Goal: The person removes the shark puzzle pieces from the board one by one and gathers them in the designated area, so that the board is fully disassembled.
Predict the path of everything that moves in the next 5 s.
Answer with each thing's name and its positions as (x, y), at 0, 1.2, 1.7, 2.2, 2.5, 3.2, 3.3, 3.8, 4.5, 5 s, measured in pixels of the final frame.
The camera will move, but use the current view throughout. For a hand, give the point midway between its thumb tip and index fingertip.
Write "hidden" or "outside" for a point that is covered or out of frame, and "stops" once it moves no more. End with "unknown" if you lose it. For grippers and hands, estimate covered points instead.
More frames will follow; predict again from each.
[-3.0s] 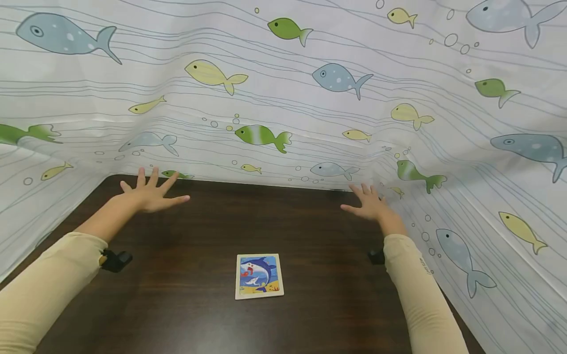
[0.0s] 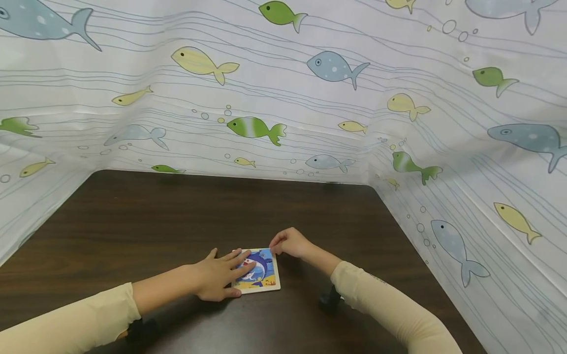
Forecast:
light blue corner puzzle piece: (266, 254) (291, 240) (292, 243) hidden hidden hidden hidden hidden hidden (292, 241)
dark blue shark fin puzzle piece: (255, 257) (255, 257) (255, 257) (255, 257) (255, 257) (255, 255) (254, 255) (255, 253) (292, 241) (311, 240)
right hand: (265, 253) (291, 239) (293, 239) (266, 251) (263, 252) (262, 248) (260, 248) (258, 250) (297, 239) (315, 237)

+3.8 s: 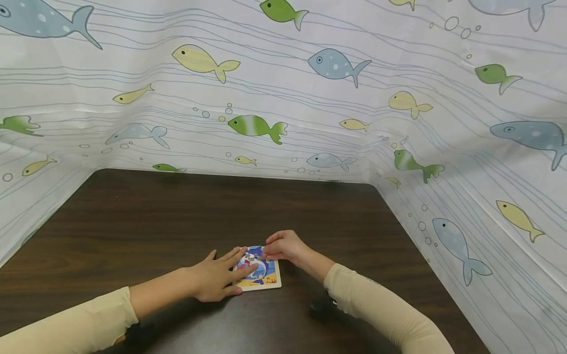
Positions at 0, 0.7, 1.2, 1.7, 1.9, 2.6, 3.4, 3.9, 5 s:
dark blue shark fin puzzle piece: (256, 252) (294, 240) (312, 238) stops
right hand: (259, 248) (298, 237) (316, 235) (316, 235) (316, 235) (300, 232) (250, 248) (250, 244) (241, 244)

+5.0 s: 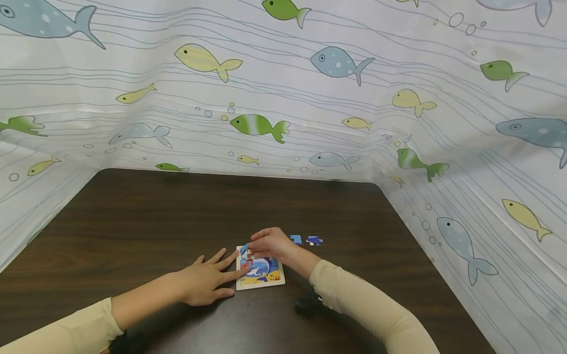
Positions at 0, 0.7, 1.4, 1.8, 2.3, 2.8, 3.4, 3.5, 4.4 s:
blue and white corner puzzle piece: (245, 251) (255, 246) (301, 237) (322, 234) (333, 238) stops
right hand: (244, 243) (253, 239) (302, 232) (324, 228) (334, 233) (335, 234) (320, 229) (312, 231) (276, 255)

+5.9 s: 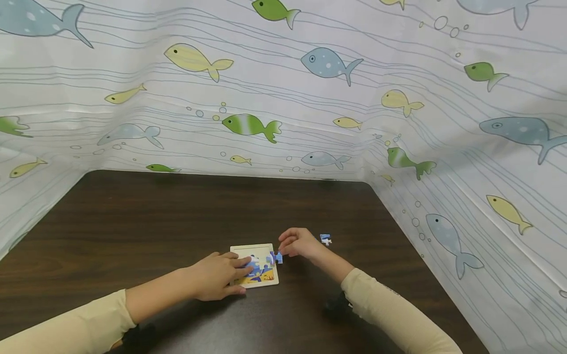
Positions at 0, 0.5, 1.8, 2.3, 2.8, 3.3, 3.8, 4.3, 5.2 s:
blue shark back edge puzzle piece: (276, 258) (306, 253) (330, 256) stops
right hand: (274, 248) (306, 244) (331, 246) (325, 242) (285, 242) (254, 251) (248, 251) (248, 249) (250, 254)

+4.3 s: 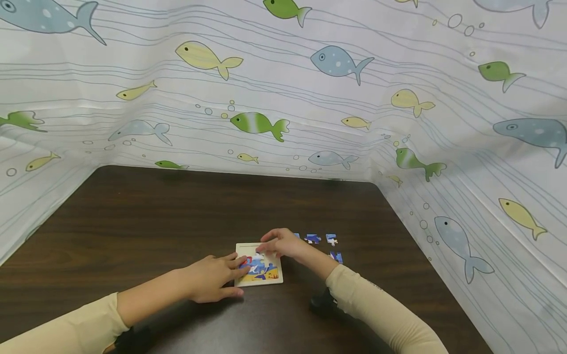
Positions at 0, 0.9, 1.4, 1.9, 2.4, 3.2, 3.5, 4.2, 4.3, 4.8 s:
white and blue center puzzle piece: (259, 263) (259, 260) (258, 259) (264, 250) (286, 253) (316, 258) stops
right hand: (255, 247) (256, 252) (256, 252) (264, 243) (287, 243) (317, 249) (317, 248) (316, 245) (312, 243) (275, 248)

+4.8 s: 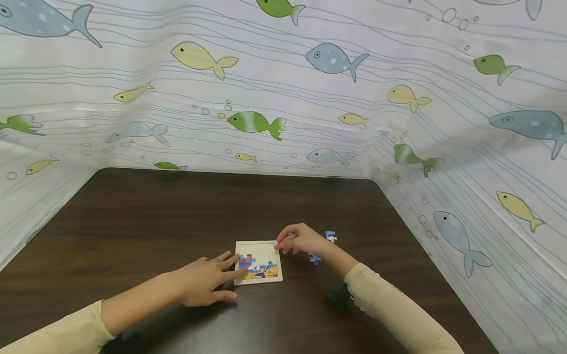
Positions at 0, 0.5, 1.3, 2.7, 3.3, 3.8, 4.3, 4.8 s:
red and blue puzzle piece: (245, 261) (245, 261) (245, 259) (285, 252) (299, 258) stops
right hand: (274, 246) (249, 253) (245, 249) (282, 243) (295, 247) (299, 248) (299, 248) (293, 248)

